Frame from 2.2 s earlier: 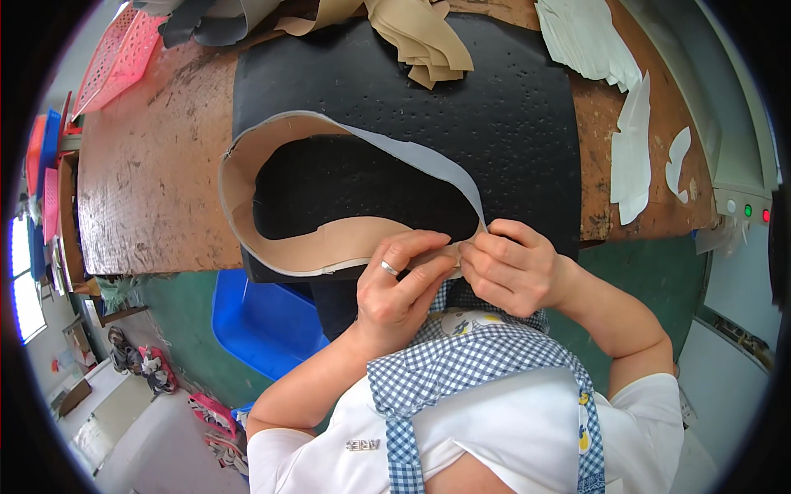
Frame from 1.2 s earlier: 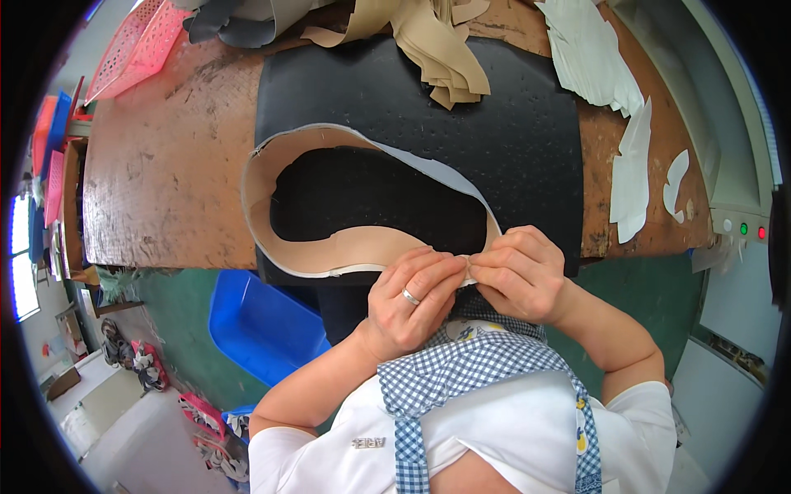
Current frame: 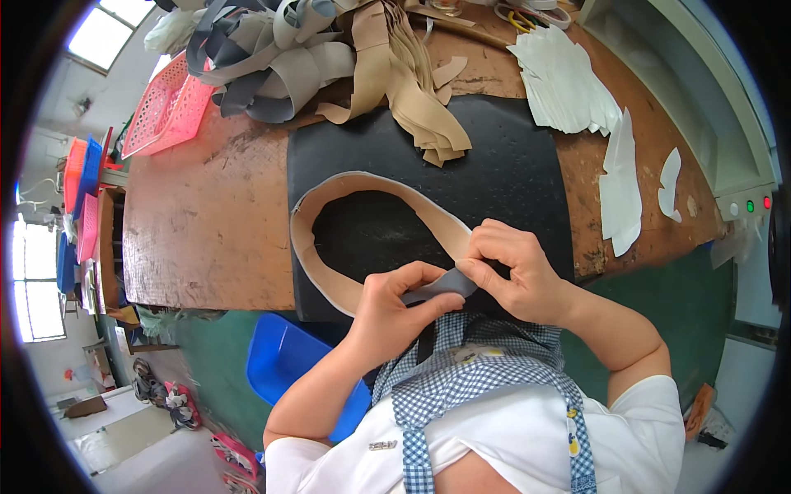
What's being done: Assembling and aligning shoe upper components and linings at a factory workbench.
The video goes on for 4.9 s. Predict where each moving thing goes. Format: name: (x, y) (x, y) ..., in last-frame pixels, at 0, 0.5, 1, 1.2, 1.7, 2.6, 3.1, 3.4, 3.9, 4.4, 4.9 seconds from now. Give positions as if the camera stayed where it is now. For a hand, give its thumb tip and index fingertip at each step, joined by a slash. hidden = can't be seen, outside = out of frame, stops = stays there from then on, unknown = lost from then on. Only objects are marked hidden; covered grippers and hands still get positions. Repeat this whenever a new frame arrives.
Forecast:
grey shoe upper with tan lining: (377, 228) (379, 229) (366, 225) (365, 226) (362, 234) (161, 188) (173, 88) (175, 97) stops
tangled bunch of grey shoe uppers: (253, 43) (253, 43) (253, 43) (253, 43) (253, 43) (253, 43) (253, 43) (275, 22) (205, 31) (227, 102) (215, 126)
grey and white shoe upper loop: hidden hidden hidden hidden hidden hidden hidden hidden (303, 5) (176, 180) (367, 195)
left hand: (458, 300)/(449, 286) (440, 289)/(432, 269) (433, 269)/(423, 269) (412, 275)/(407, 281) (296, 196)/(291, 190) (141, 233)/(148, 237) (122, 125)/(137, 122) (264, 16)/(254, 5) unknown
right hand: (462, 269)/(476, 272) (449, 282)/(464, 276) (439, 254)/(439, 268) (425, 262)/(429, 267) (395, 300)/(415, 283) (415, 270)/(396, 251) (409, 276)/(391, 260) (413, 278)/(397, 258) (382, 253)/(374, 226) (316, 105)/(314, 114) (471, 193)/(460, 181)

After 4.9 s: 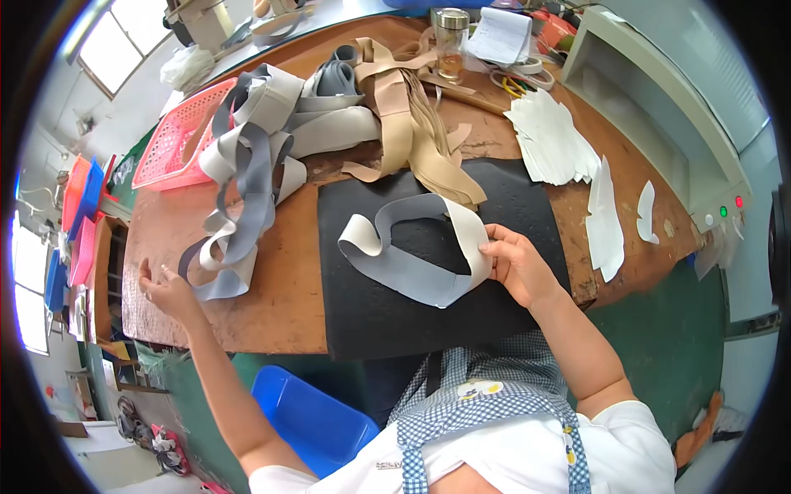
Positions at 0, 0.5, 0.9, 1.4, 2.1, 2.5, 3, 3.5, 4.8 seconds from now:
grey and white shoe upper loop: (414, 247) (417, 274) (373, 243) (362, 230) (436, 233) stops
white notched lining piece: (604, 222) (604, 222) (604, 222) (604, 222) (584, 226) (615, 227) (582, 232) (589, 216) (586, 259)
left hand: (160, 272)/(150, 266) (323, 214)/(323, 200) (280, 197)/(276, 182) (266, 196)/(277, 190) (437, 181)/(441, 157) (607, 216)/(595, 192) (573, 217)/(570, 222) (581, 234)/(571, 234) (591, 270)/(588, 269)
right hand: (480, 245)/(469, 236) (485, 327)/(473, 310) (455, 318)/(444, 308) (393, 305)/(390, 293) (592, 167)/(596, 157) (640, 177)/(640, 169) (593, 232)/(603, 213) (598, 268)/(604, 243) (598, 260)/(592, 250)

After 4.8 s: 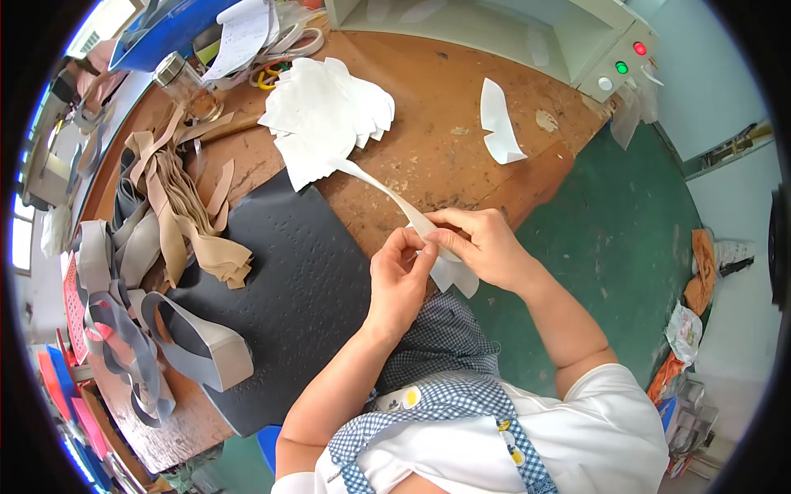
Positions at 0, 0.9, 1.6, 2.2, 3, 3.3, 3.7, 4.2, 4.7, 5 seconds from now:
white notched lining piece: (418, 222) (404, 275) (262, 231) stops
white notched lining piece: hidden (458, 224) (373, 201) (394, 246) (414, 264) (417, 248) (440, 173) (417, 172) stops
white notched lining piece: hidden hidden hidden hidden hidden hidden (351, 276) (336, 269) (365, 284) (370, 286)
white notched lining piece: (426, 232) (455, 226) (370, 203) (394, 253) (414, 271) (423, 279) (344, 287) (329, 275) (359, 290) (365, 290)
left hand: (434, 247)/(432, 246) (382, 334)/(374, 333) (381, 234)/(379, 235) (399, 246)/(402, 242) (394, 241)/(399, 239) (406, 251)/(409, 245) (351, 335)/(344, 312) (305, 288)/(304, 268) (341, 278)/(336, 262) (353, 273)/(349, 255)
right hand: (433, 235)/(427, 221) (467, 183)/(471, 188) (413, 234)/(406, 212) (410, 238)/(400, 242) (402, 251)/(403, 249) (414, 231)/(418, 240) (464, 151)/(467, 171) (375, 219)/(372, 190) (361, 273)/(354, 264) (369, 261)/(362, 257)

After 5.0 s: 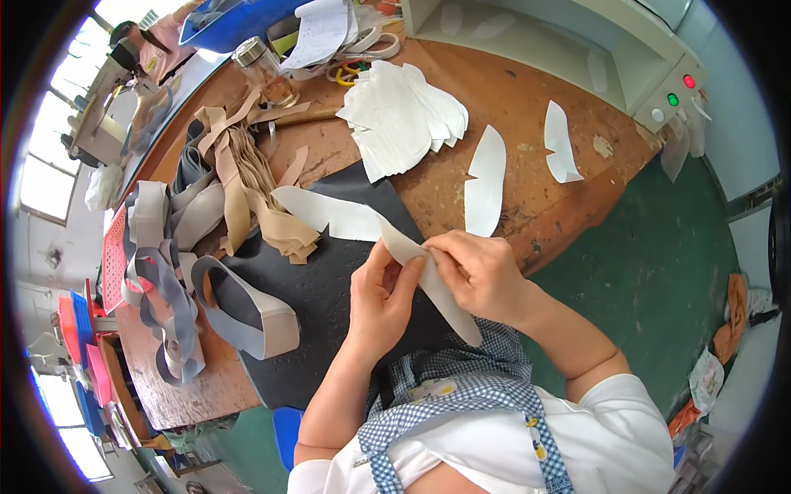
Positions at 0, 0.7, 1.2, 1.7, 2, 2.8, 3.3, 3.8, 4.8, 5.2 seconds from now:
white notched lining piece: (430, 278) (423, 260) (456, 223) (533, 151) (468, 71) outside stops
white notched lining piece: (428, 279) (420, 263) (437, 270) (377, 286) (413, 279) (416, 280) (528, 61) (538, 42) stops
left hand: (418, 262)/(416, 245) (424, 268)/(413, 263) (414, 272)/(411, 257) (338, 281)/(328, 256) (389, 272)/(388, 257) (393, 276)/(393, 264) (437, 250)/(440, 241) (435, 250)/(439, 246) (426, 251)/(433, 244) (427, 251)/(435, 245)
right hand: (435, 253)/(429, 248) (432, 259)/(427, 240) (477, 211)/(474, 209) (551, 146)/(542, 130) (487, 54)/(481, 41) (411, 83)/(397, 80) (523, 53)/(527, 41) (570, 59)/(569, 57) (554, 30)/(554, 29) (556, 29)/(556, 29)

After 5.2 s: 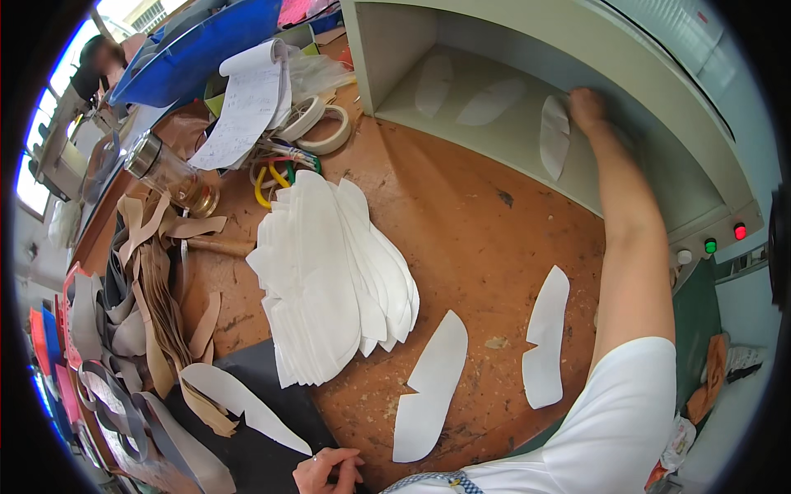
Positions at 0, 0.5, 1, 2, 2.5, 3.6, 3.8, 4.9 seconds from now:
grey and white shoe upper loop: (183, 445) (183, 445) (183, 445) (183, 445) (186, 441) (182, 464) stops
white notched lining piece: hidden (608, 128) outside outside outside outside stops
left hand: (348, 456)/(357, 453) (347, 451)/(354, 449) outside/(343, 472) outside (216, 466)/(214, 455) outside/(220, 477) outside/(219, 476) outside/(225, 485)
right hand: (573, 98)/(573, 97) (627, 125)/(629, 118) (550, 493)/(535, 462) outside outside/(231, 474) outside/(215, 477) (212, 486)/(216, 474) (209, 481)/(212, 473)

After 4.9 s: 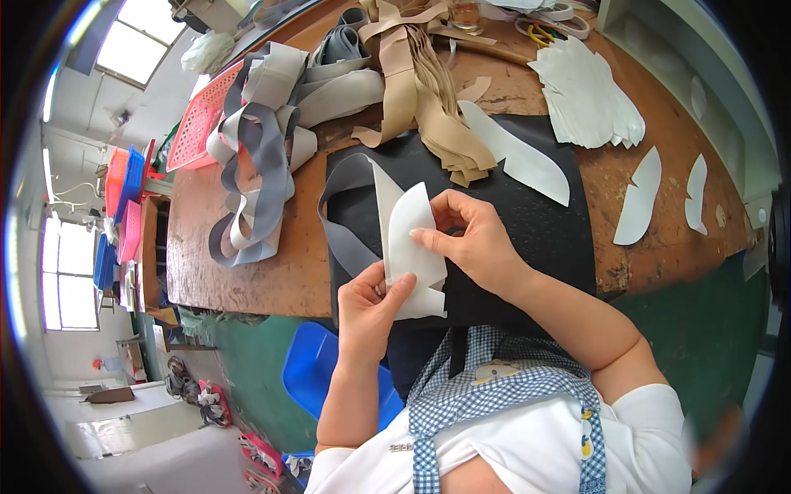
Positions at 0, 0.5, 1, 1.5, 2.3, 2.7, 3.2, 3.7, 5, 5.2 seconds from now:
grey and white shoe upper loop: (368, 220) (377, 226) (381, 223) (453, 189) (508, 187) (528, 185) (531, 184) (528, 194) (519, 177) (516, 165)
white notched lining piece: (414, 251) (426, 265) (381, 283) (455, 253) (477, 239) (501, 240) (504, 233) (510, 258) (508, 201) (508, 186)
left hand: (412, 275)/(411, 260) (416, 294)/(411, 261) (383, 284)/(393, 258) (430, 249)/(435, 259) (456, 218)/(444, 200) (508, 249)/(495, 205) (511, 237)/(493, 200) (515, 258)/(496, 208) (499, 248)/(502, 233) (495, 256)/(491, 215)
right hand: (416, 234)/(422, 227) (418, 217)/(424, 203) (443, 222)/(421, 155) (481, 286)/(472, 245) (501, 256)/(483, 235) (497, 284)/(492, 254) (507, 269)/(494, 258) (510, 296)/(503, 287) (522, 153)/(543, 192) (516, 129)/(531, 174)

